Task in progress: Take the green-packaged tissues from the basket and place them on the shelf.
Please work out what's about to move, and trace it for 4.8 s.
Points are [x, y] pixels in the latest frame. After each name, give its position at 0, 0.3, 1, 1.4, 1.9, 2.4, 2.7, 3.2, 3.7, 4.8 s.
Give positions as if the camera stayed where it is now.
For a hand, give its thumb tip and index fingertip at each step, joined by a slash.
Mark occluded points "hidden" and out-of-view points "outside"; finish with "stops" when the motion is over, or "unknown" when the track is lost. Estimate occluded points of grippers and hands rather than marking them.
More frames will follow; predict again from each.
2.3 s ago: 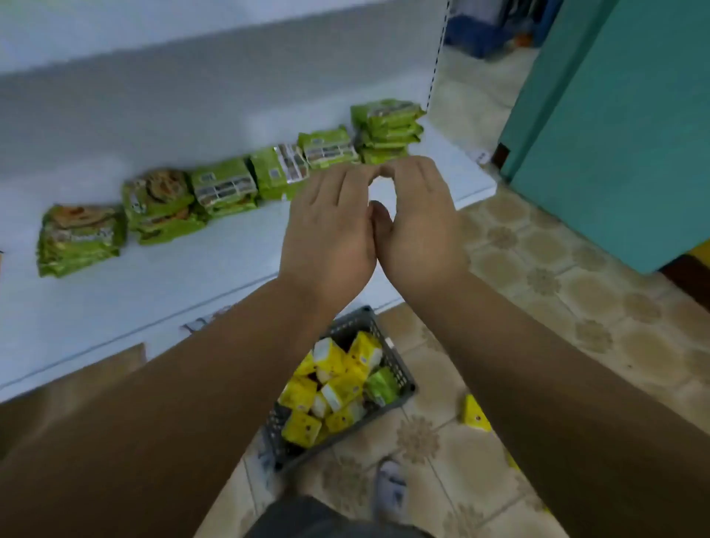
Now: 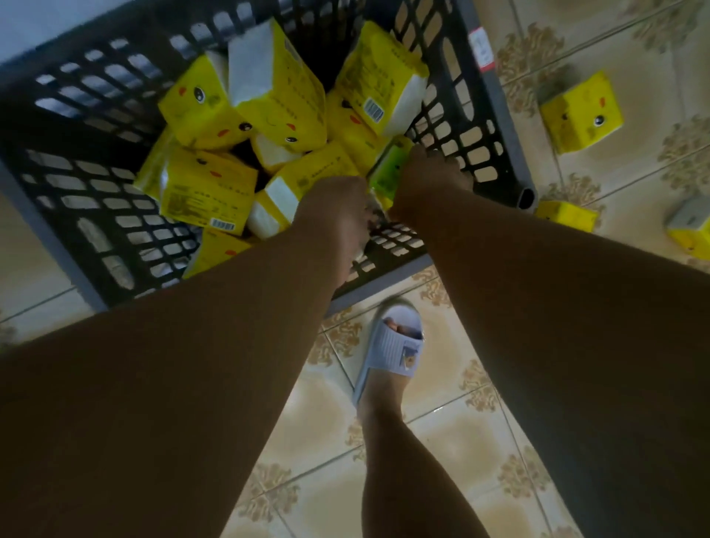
green tissue pack: [390, 172] [386, 156] hidden hidden hidden hidden hidden hidden hidden hidden
right hand: [388, 204]/[414, 159] [398, 179]/[413, 137] unknown

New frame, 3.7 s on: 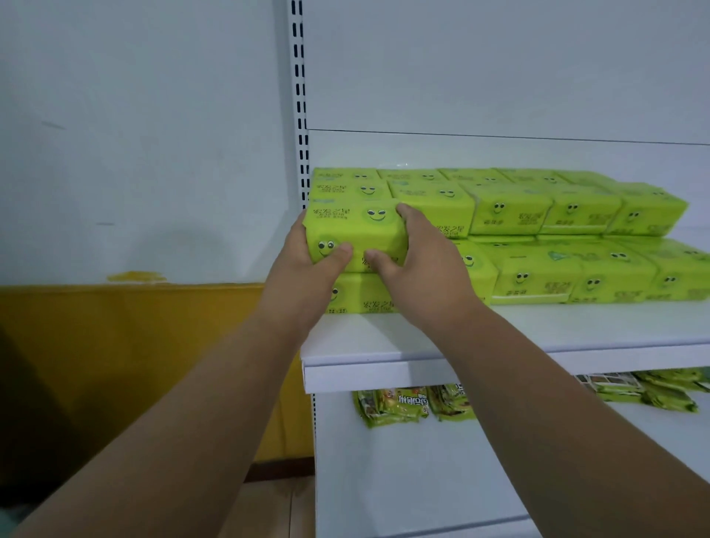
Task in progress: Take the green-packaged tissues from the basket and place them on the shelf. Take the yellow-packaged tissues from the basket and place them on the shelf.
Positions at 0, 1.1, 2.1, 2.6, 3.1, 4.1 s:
left hand: [348, 245]/[336, 210] outside outside unknown
right hand: [366, 249]/[400, 199] outside outside unknown

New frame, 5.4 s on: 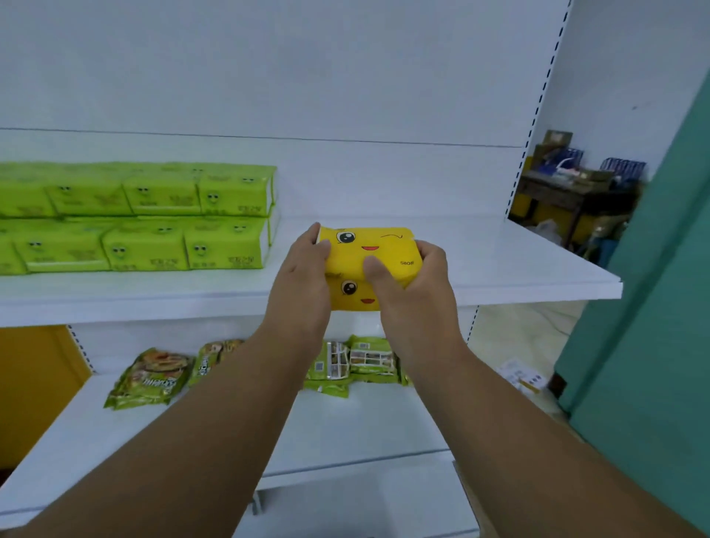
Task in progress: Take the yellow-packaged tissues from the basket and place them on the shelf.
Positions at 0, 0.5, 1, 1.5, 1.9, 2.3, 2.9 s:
yellow tissue pack: [367, 264] [355, 224] [339, 218] [337, 213] stops
left hand: [323, 241]/[324, 217] [344, 234]/[326, 203] [327, 221]/[324, 215] [325, 214]/[321, 206] [323, 216]/[306, 194] [336, 243]/[328, 209] [292, 457]/[288, 443]
right hand: [370, 256]/[404, 243] [355, 227]/[380, 200] [349, 221]/[361, 208] [349, 217]/[356, 205] [349, 213]/[368, 185] [351, 241]/[358, 209] [323, 452]/[317, 424]

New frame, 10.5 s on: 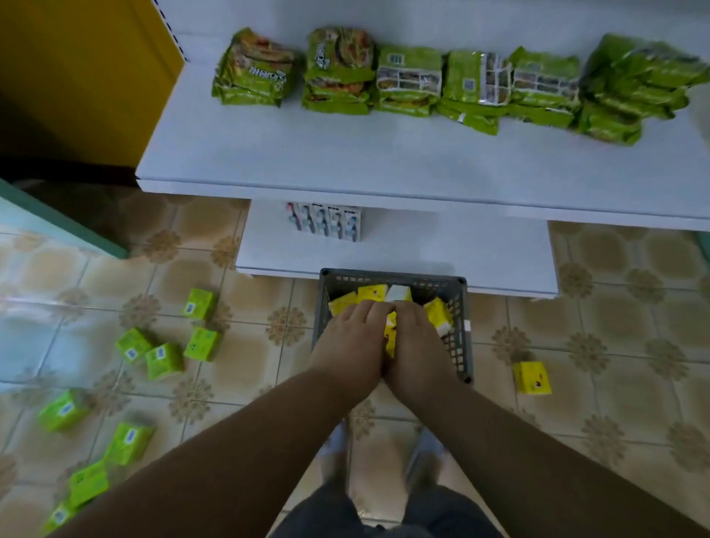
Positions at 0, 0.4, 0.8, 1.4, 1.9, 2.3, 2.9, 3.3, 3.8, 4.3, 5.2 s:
yellow tissue pack: [399, 295] [399, 295] [399, 295] [408, 315] [409, 317] [460, 293] outside hidden hidden outside outside
left hand: [379, 343]/[393, 301] [385, 343]/[393, 313] [380, 337]/[385, 322] [397, 335]/[394, 325] [393, 299]/[390, 305] [409, 262]/[414, 255] outside unknown
right hand: [380, 349]/[386, 310] [387, 343]/[392, 318] [384, 340]/[387, 320] [405, 321]/[426, 316] [417, 322]/[431, 315] [484, 283]/[491, 266] outside unknown

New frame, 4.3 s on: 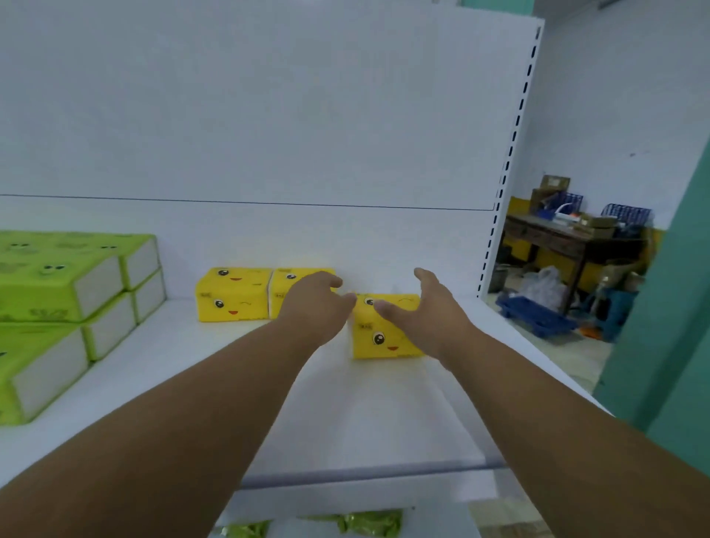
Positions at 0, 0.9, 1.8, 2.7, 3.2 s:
yellow tissue pack: [386, 326] [354, 292] [303, 345] hidden hidden
left hand: [351, 293]/[340, 283] [316, 308]/[320, 277] [230, 443]/[247, 378] outside outside
right hand: [374, 300]/[413, 267] [348, 305]/[349, 275] [258, 448]/[267, 389] outside outside

